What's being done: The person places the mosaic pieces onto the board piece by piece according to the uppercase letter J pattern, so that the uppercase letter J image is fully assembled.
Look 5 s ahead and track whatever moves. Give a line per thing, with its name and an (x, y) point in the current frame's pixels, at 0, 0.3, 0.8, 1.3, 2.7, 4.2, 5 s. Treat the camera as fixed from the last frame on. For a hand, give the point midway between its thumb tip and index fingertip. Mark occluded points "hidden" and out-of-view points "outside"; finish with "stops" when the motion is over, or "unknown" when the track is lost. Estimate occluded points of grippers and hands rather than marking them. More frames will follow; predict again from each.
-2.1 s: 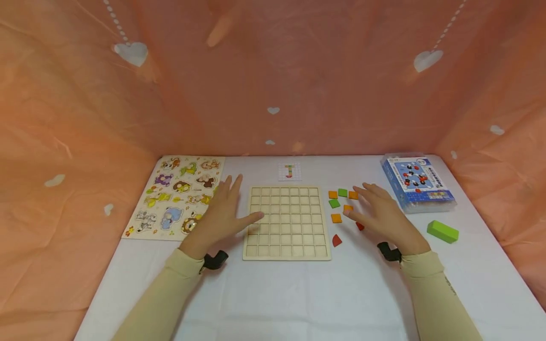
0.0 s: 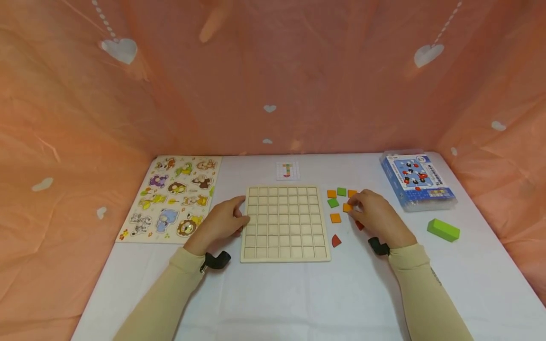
orange square tile: (346, 207) (329, 202) (277, 199) (272, 200) stops
orange square tile: (352, 192) (352, 192) (352, 192) (352, 192) (352, 191) (348, 192) (293, 198)
right hand: (345, 211) (326, 204) (277, 200) (271, 201) (346, 191) (344, 194) (289, 199)

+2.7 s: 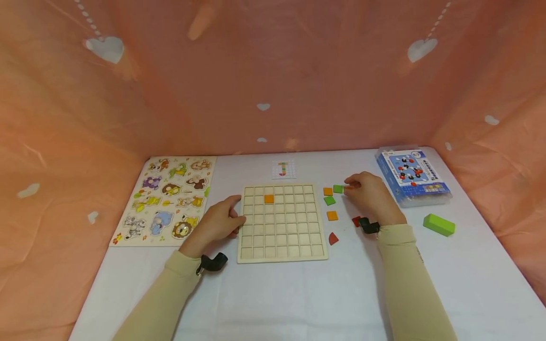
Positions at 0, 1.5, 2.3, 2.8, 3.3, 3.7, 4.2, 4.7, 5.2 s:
orange square tile: (348, 189) (344, 189) (289, 197) stops
right hand: (342, 188) (340, 191) (286, 198) (284, 199) (284, 199) (284, 199) (284, 199) (302, 192) (333, 186)

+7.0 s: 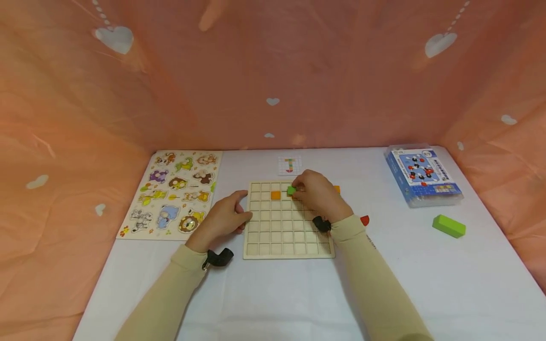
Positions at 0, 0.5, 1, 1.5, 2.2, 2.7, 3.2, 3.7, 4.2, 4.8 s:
orange square tile: (339, 213) (339, 213) (339, 213) (339, 213) (339, 213) (339, 213) (339, 213) (339, 213) (317, 205) (286, 205)
right hand: (290, 192) (283, 196) (283, 196) (283, 196) (323, 193) (343, 201) (340, 214) (338, 215) (316, 207) (284, 206)

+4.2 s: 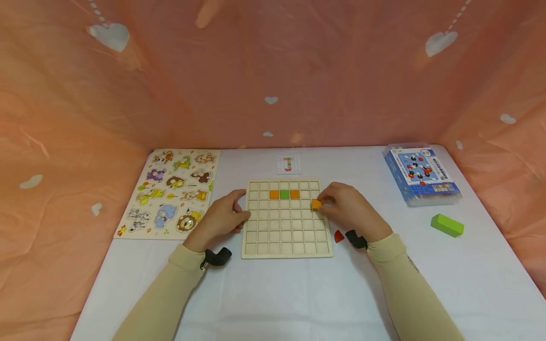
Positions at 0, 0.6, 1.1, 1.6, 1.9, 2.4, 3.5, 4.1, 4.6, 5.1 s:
orange square tile: (316, 205) (284, 204) stops
green square tile: (336, 197) (336, 197) (336, 197) (336, 197) (336, 197) hidden (335, 197) (336, 199) (335, 199) (322, 198)
right hand: (315, 206) (283, 205) (284, 204) (283, 204) (284, 204) (290, 201) (336, 195) (336, 199) (336, 200) (324, 199)

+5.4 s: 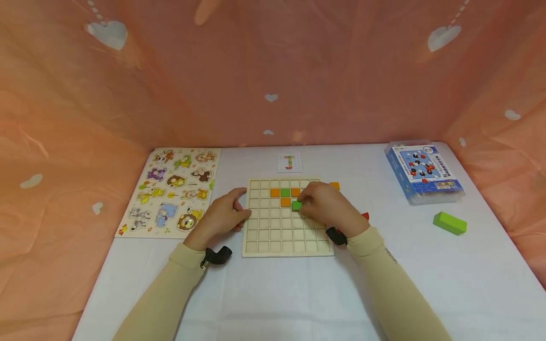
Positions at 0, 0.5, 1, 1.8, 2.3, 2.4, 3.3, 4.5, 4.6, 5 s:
green square tile: (297, 206) (287, 211) stops
orange square tile: (335, 186) (335, 186) (335, 186) (335, 186) (335, 186) (335, 186) (334, 187) (289, 219) stops
right hand: (297, 206) (287, 212) (287, 213) (287, 213) (308, 194) (317, 189) (332, 189) (288, 221) (288, 222) (286, 224)

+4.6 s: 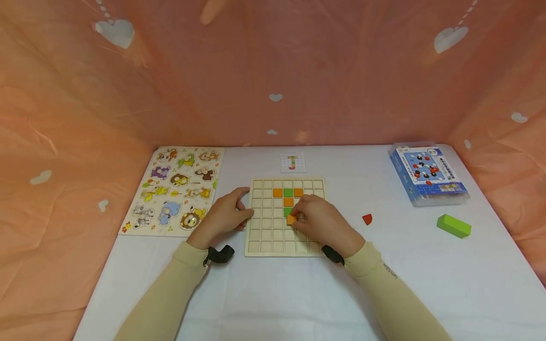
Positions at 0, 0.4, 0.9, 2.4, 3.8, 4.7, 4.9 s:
red quarter-circle tile: (368, 219) (368, 219) (368, 219) (368, 219) (370, 219) (325, 215) (308, 217)
right hand: (290, 222) (288, 224) (287, 225) (292, 219) (367, 222) (321, 218) (304, 222)

